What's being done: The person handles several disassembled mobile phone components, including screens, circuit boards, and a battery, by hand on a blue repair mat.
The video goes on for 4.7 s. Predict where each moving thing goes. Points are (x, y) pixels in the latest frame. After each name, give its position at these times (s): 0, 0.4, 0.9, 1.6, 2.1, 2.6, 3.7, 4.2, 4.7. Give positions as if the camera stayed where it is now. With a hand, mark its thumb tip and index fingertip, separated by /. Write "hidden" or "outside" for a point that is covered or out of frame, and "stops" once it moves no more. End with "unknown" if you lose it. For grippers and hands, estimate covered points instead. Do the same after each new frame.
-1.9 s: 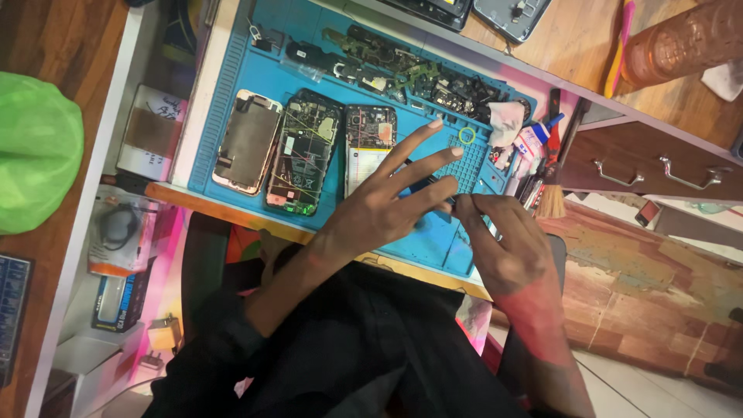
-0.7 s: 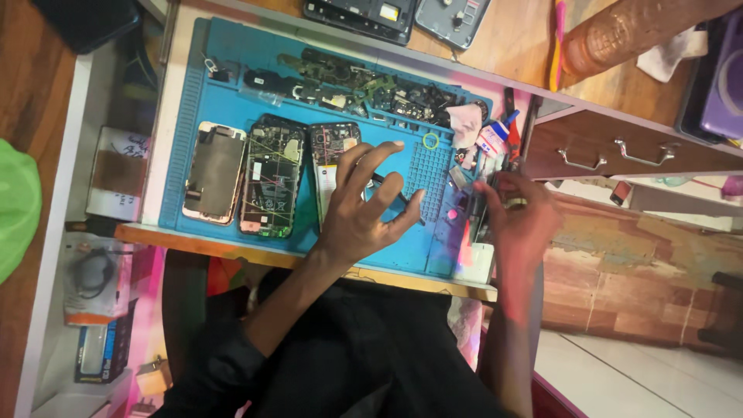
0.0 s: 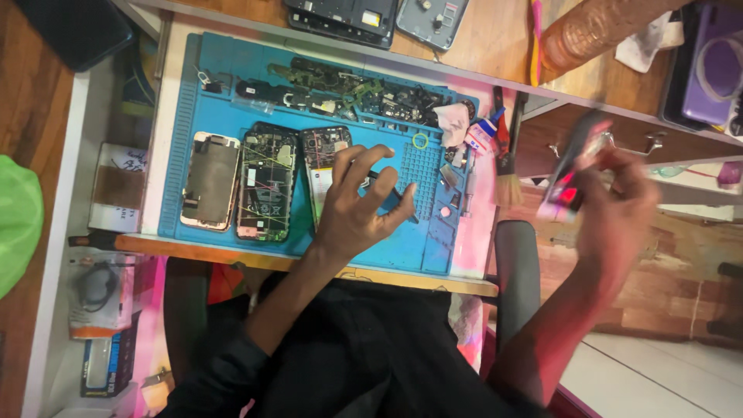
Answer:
black tool packet with white end: (574, 165) (592, 75) stops
small silver screwdriver: (468, 193) (468, 193) (468, 193) (465, 186) (415, 233) (412, 239) stops
left hand: (410, 187)/(396, 171) (415, 187)/(406, 173) (416, 185)/(411, 170) (416, 184)/(413, 170) (417, 185)/(411, 172) (419, 186)/(417, 174) stops
right hand: (577, 166)/(593, 152) (615, 58)/(631, 48) (462, 237)/(474, 236) (462, 204)/(475, 203) (410, 248)/(422, 252) (466, 197)/(481, 186) (481, 195)/(480, 194) (481, 197)/(497, 188) (480, 227)/(492, 207)

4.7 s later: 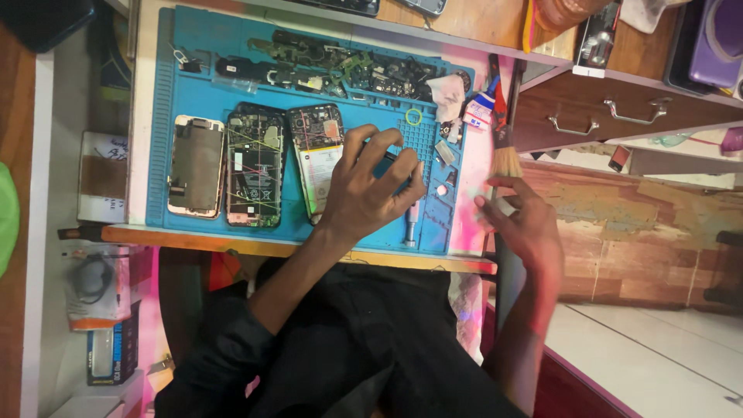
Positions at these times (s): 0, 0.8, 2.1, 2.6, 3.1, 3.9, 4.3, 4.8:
dark phone screen panel: (390, 168) (393, 166) (396, 162) (398, 166) (405, 173) (404, 173) (410, 176) (413, 155)
thin metal pry blade: hidden (483, 212) (441, 159) (432, 177) (434, 162) (436, 173) (427, 164) (429, 140)
left hand: (416, 166)/(415, 152) (419, 165)/(416, 153) (420, 162)/(417, 136) (421, 162)/(414, 137) (428, 172)/(412, 143) (438, 179)/(411, 137) (435, 186)/(415, 148) (430, 165)/(419, 130)
right hand: (481, 206)/(493, 185) (490, 199)/(490, 196) (458, 176)/(459, 156) (447, 186)/(451, 167) (433, 168)/(437, 157) (446, 186)/(452, 173) (441, 178)/(447, 164) (441, 151)/(443, 134)

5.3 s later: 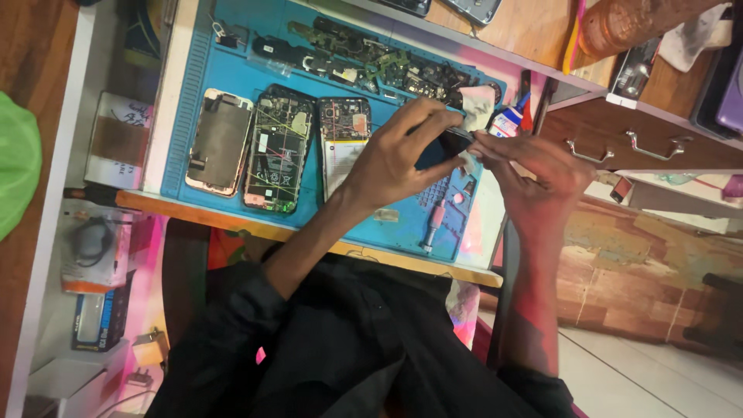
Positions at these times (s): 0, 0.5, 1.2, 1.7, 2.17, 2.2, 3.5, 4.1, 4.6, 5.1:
dark phone screen panel: (443, 147) (428, 144) (428, 158) (422, 140) (437, 148) (438, 149) (432, 155) (433, 158) (429, 153) (425, 154)
thin metal pry blade: (467, 135) (460, 136) (443, 133) (454, 121) (469, 126) (470, 128) (461, 136) (456, 137) (458, 133) (456, 139)
left hand: (463, 167)/(460, 121) (451, 150)/(459, 117) (428, 133)/(426, 132) (441, 147)/(434, 115) (438, 125)/(435, 115) (438, 125)/(436, 114) (423, 123)/(429, 116) (404, 125)/(415, 124) (418, 125)/(415, 115) (395, 133)/(411, 115)
right hand: (481, 146)/(486, 128) (473, 152)/(480, 137) (445, 151)/(454, 131) (471, 135)/(476, 119) (482, 141)/(495, 124) (481, 142)/(495, 125) (469, 151)/(485, 136) (471, 155)/(484, 137) (479, 154)/(483, 140) (468, 152)/(475, 144)

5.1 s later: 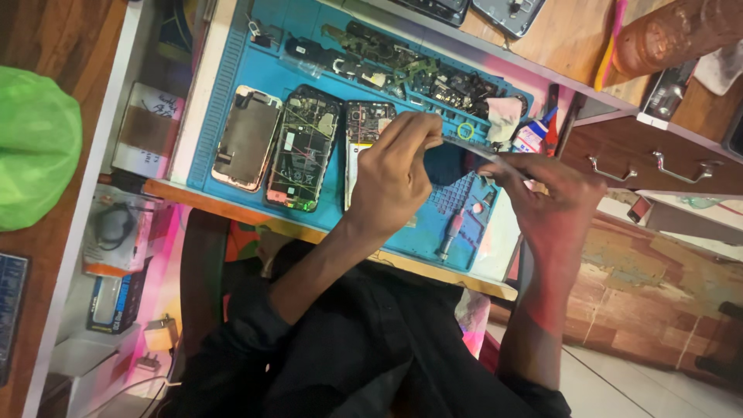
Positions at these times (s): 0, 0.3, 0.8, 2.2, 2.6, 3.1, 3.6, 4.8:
dark phone screen panel: (448, 163) (450, 161) (447, 155) (468, 146) (471, 153) (455, 155) (435, 154) (425, 157)
thin metal pry blade: (478, 150) (477, 137) (478, 127) (511, 127) (513, 136) (503, 148) (471, 147) (445, 155)
left hand: (420, 140)/(438, 124) (425, 141)/(443, 122) (443, 125)/(458, 106) (489, 112)/(492, 104) (492, 137)/(496, 127) (480, 142)/(482, 129) (441, 129)/(445, 106) (442, 127)/(429, 119)
right hand: (489, 163)/(498, 155) (497, 157)/(508, 145) (460, 150)/(470, 130) (509, 135)/(512, 127) (513, 143)/(511, 136) (491, 152)/(491, 149) (472, 160)/(477, 139) (447, 167)/(455, 150)

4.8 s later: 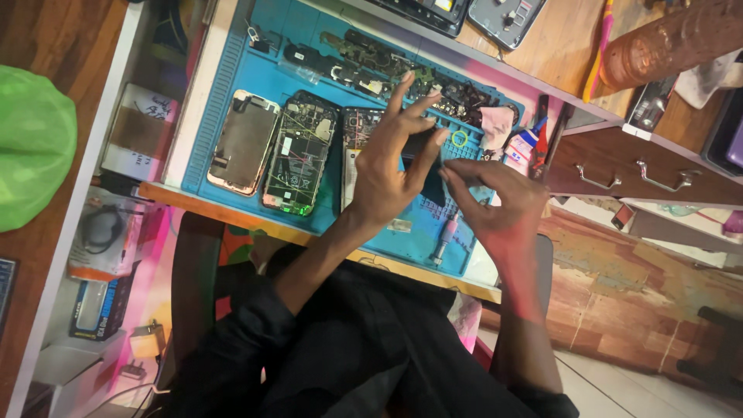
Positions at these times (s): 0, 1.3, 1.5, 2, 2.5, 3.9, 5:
dark phone screen panel: (425, 165) (441, 188) (442, 187) (451, 187) (451, 189) (433, 185) (437, 186)
thin metal pry blade: (445, 163) (463, 182) (462, 190) (468, 210) (470, 218) (477, 200) (462, 201)
left hand: (442, 135)/(429, 127) (459, 162)/(455, 135) (460, 164)/(464, 129) (474, 177)/(474, 148) (474, 176)/(475, 151) (447, 158)/(445, 132) (457, 166)/(455, 144)
right hand: (446, 175)/(454, 158) (454, 196)/(466, 186) (456, 203)/(470, 205) (463, 216)/(474, 219) (463, 220)/(477, 224) (472, 215)/(475, 204) (460, 214)/(467, 210)

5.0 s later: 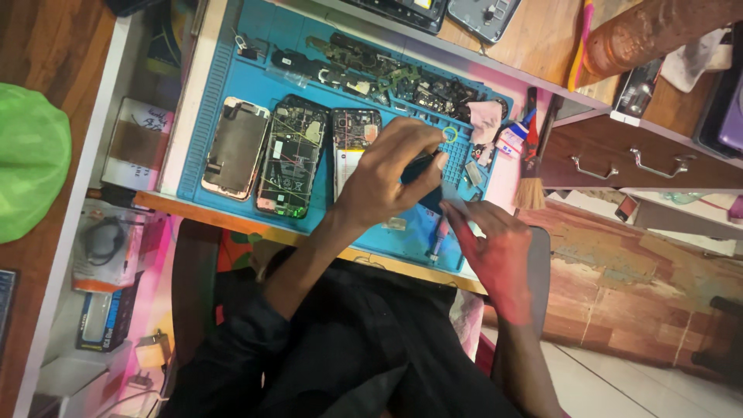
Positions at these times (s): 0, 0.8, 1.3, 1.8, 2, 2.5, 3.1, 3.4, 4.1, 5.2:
dark phone screen panel: (424, 180) (422, 174) (424, 174) (442, 176) (435, 177) (436, 179) (433, 179) (431, 176) stops
thin metal pry blade: (452, 195) (458, 209) (461, 204) (470, 172) (453, 192) (456, 184) (454, 199) (453, 193) (452, 181) (450, 179)
left hand: (443, 160)/(439, 138) (441, 146)/(435, 117) (442, 142)/(434, 118) (465, 160)/(462, 137) (457, 154)/(453, 132) (461, 152)/(456, 131) (453, 152)/(450, 126) (452, 146)/(446, 118) stops
right hand: (450, 208)/(457, 204) (453, 213)/(458, 201) (449, 211)/(458, 188) (466, 187)/(470, 176) (459, 198)/(455, 191) (460, 194)/(459, 185) (460, 204)/(455, 195) (456, 203)/(454, 193) (456, 197)/(452, 188) (455, 189)/(455, 181)

